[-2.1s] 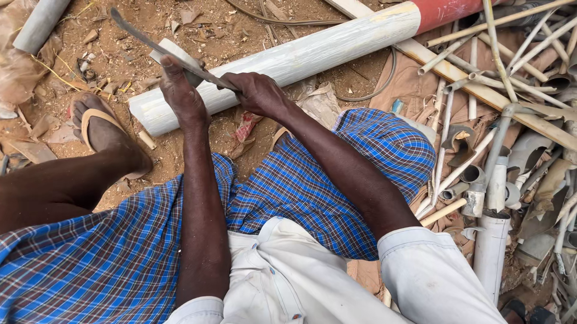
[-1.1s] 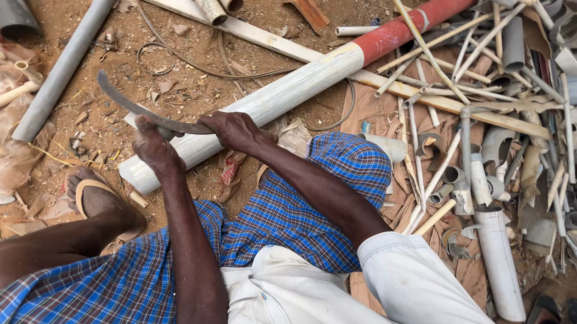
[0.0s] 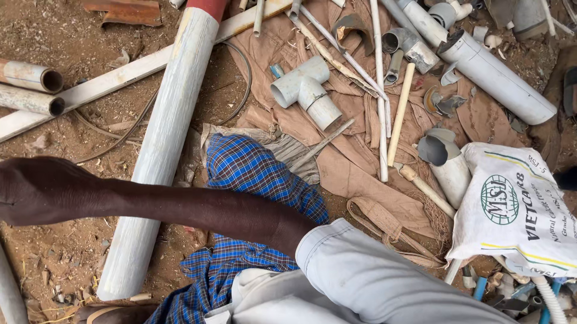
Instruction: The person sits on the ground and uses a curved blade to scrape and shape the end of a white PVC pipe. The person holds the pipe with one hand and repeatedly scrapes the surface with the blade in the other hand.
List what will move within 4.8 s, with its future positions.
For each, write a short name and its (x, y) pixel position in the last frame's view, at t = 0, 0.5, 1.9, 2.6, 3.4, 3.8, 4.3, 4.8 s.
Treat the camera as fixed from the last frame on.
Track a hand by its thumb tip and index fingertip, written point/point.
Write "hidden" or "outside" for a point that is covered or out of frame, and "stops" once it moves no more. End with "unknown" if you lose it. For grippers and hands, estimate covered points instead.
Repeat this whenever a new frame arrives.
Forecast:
curved sickle with wooden handle: outside (3, 192) (60, 188) (55, 202) (50, 190) (54, 180) (103, 214) (76, 233)
right hand: outside (7, 191)/outside (40, 217)/(31, 209) (37, 228)/(28, 223) (34, 216)/(26, 210) (31, 207)/(27, 198) (69, 228)/(69, 220) (72, 255)/(65, 250)

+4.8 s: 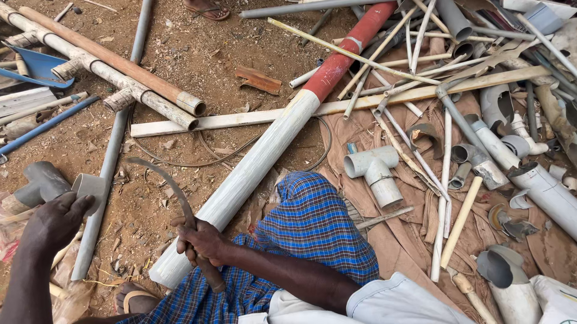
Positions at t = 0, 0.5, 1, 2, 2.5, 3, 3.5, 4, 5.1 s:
curved sickle with wooden handle: (187, 212) (178, 217) (171, 218) (178, 213) (178, 216) (173, 222) (175, 220) (169, 219) (151, 203)
short grey-white PVC pipe piece: (88, 192) (86, 184) (88, 184) (106, 178) (101, 183) (95, 176) (83, 177) (73, 161) (27, 174)
left hand: (88, 196)/(84, 207) (85, 188)/(79, 201) (83, 183)/(82, 191) (107, 173)/(109, 170) (116, 185)/(119, 176) (112, 176)/(108, 169) (83, 163)/(86, 165) (47, 151)/(64, 150) outside/(2, 165)
right hand: (179, 225)/(173, 221) (172, 233)/(168, 227) (166, 235)/(161, 231) (172, 231)/(164, 226) (172, 232)/(164, 228) (169, 238)/(161, 234) (172, 239)/(162, 234) (167, 245)/(153, 241) (165, 231)/(158, 217)

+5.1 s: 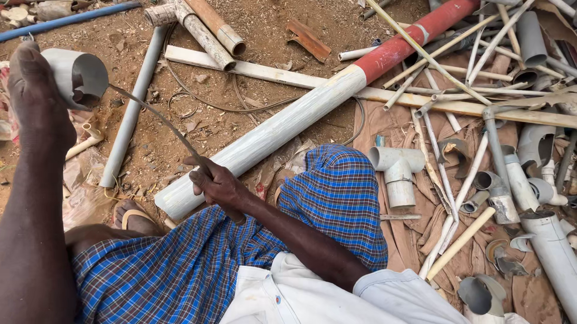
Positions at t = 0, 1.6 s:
curved sickle with wooden handle: (185, 144) (219, 105)
short grey-white PVC pipe piece: (74, 79) (86, 96)
left hand: (29, 62)/(52, 62) (59, 86)/(61, 77)
right hand: (192, 174)/(186, 160) (237, 115)/(228, 105)

